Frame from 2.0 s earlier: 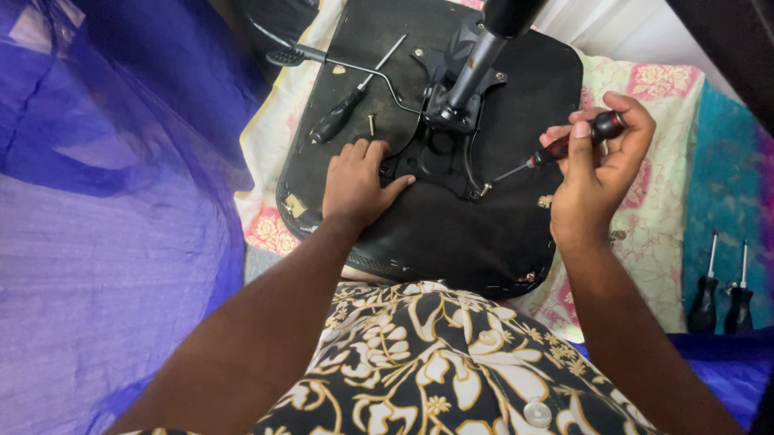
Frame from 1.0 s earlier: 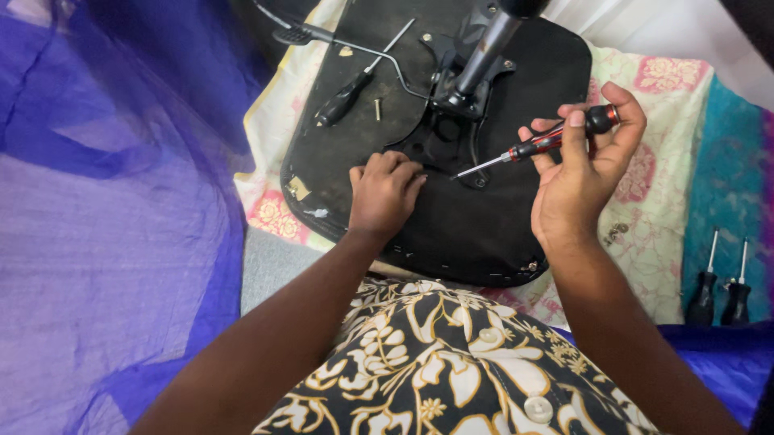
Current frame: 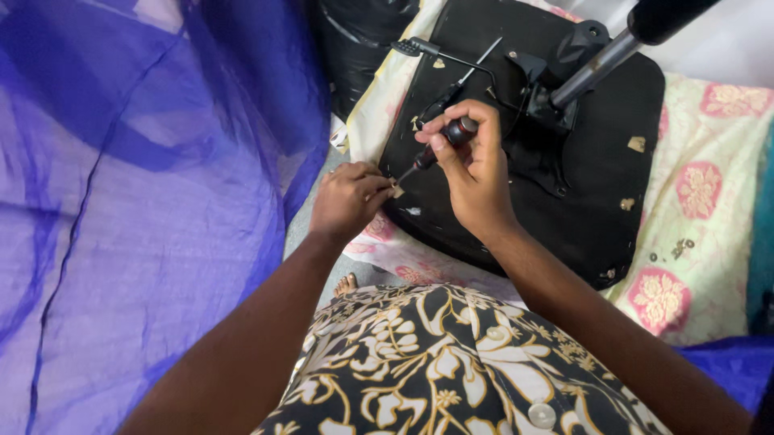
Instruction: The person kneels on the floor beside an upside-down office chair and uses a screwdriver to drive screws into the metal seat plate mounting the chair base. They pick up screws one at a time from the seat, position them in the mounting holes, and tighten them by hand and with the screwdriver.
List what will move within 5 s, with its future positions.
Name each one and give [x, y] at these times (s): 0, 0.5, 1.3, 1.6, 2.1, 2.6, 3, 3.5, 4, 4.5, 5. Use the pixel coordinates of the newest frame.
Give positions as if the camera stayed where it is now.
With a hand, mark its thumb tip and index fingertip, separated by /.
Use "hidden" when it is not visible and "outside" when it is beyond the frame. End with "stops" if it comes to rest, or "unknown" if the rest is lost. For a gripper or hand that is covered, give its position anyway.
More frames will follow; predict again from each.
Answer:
red and black screwdriver: [433, 151] [428, 154] [424, 151] [434, 147] [408, 148] [396, 156] [404, 145] [406, 151] [403, 149] [410, 138] [409, 142]
right hand: [434, 140]/[448, 116] [431, 142]/[446, 119] [435, 138]/[436, 102] [453, 128]/[443, 110] [420, 107]/[411, 129] [398, 114]/[399, 131] [402, 118]/[405, 100] [401, 117]/[422, 118] [410, 119]/[394, 101] [421, 111]/[432, 79] [416, 119]/[424, 88]

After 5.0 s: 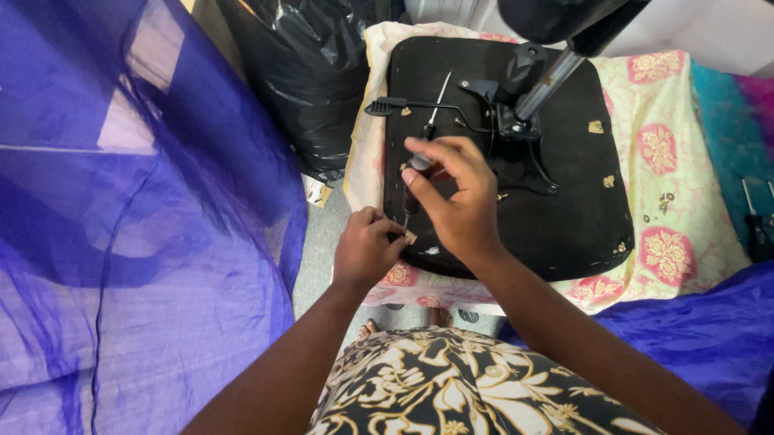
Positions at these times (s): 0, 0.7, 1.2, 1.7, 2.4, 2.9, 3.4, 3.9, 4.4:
right hand: [412, 175]/[412, 147] [431, 170]/[419, 149] [420, 171]/[402, 151] [426, 176]/[416, 139] [399, 183]/[397, 165] [398, 178]/[392, 158] [394, 191]/[393, 163] [410, 182]/[402, 144] [409, 183]/[394, 165]

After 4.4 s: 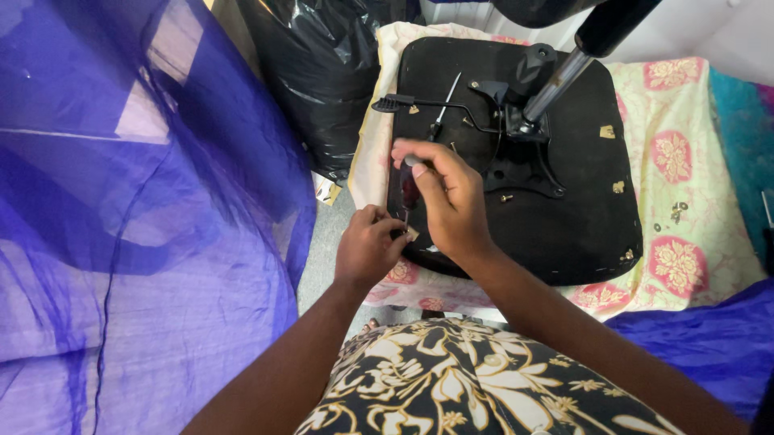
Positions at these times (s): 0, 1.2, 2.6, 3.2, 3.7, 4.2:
left hand: [408, 240]/[402, 228] [408, 242]/[402, 229] [404, 238]/[394, 196] [406, 240]/[396, 198] [405, 235]/[398, 204] [406, 237]/[399, 204]
right hand: [416, 171]/[401, 153] [406, 174]/[404, 140] [410, 169]/[409, 131] [425, 170]/[410, 146] [416, 167]/[401, 141] [417, 169]/[402, 147]

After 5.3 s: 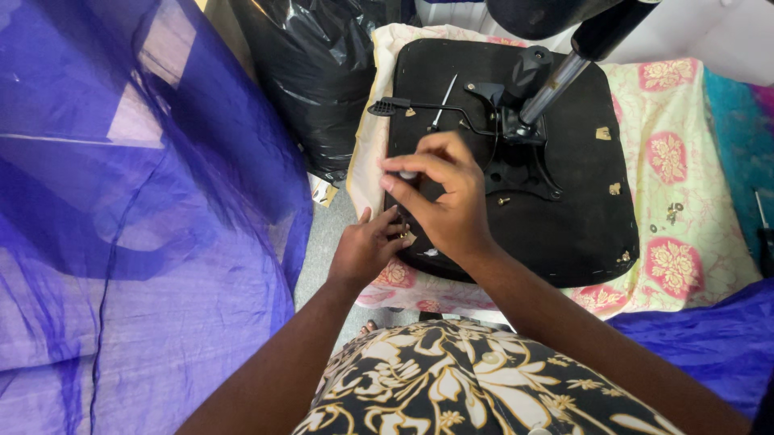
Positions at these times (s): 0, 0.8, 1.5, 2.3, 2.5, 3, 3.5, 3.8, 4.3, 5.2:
right hand: [391, 180]/[389, 161] [415, 180]/[398, 160] [406, 170]/[405, 146] [402, 177]/[401, 160] [414, 175]/[401, 155] [414, 180]/[399, 161] [397, 183]/[393, 162] [414, 182]/[401, 161] [411, 182]/[396, 165] [418, 175]/[406, 144]

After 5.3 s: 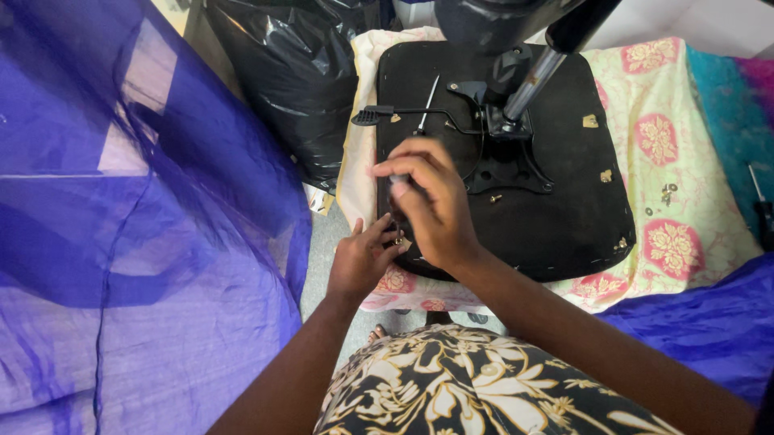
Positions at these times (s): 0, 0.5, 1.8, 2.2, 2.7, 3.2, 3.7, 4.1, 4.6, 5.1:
right hand: [397, 186]/[378, 170] [393, 186]/[386, 170] [398, 170]/[385, 142] [366, 190]/[362, 168] [371, 188]/[367, 167] [374, 185]/[370, 165] [383, 183]/[377, 149] [383, 181]/[374, 148] [399, 185]/[378, 159] [378, 179]/[373, 149]

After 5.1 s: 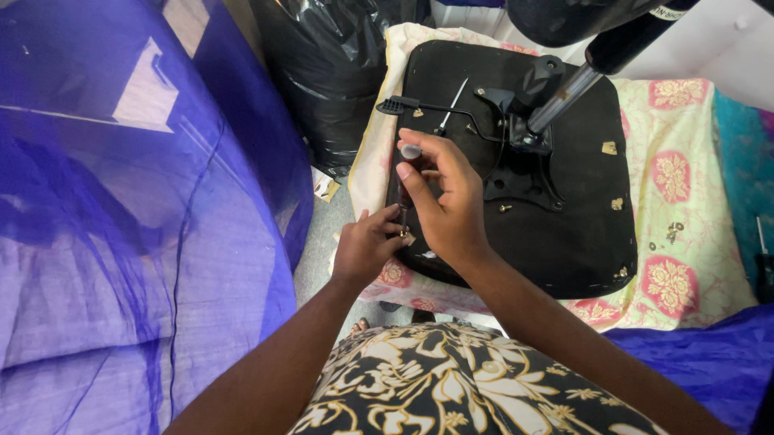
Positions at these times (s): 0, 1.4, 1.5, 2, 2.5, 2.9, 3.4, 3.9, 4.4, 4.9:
red and black screwdriver: [406, 191] [470, 173] stops
left hand: [402, 240]/[398, 207] [413, 231]/[403, 229] [413, 232]/[400, 230] [421, 231]/[400, 227] [414, 230]/[404, 234] [428, 229]/[402, 225] [417, 233]/[398, 238] [415, 238]/[404, 231] [414, 225]/[394, 243] [413, 229]/[398, 233]
right hand: [402, 166]/[402, 135] [469, 153]/[480, 131] [465, 154]/[476, 131] stops

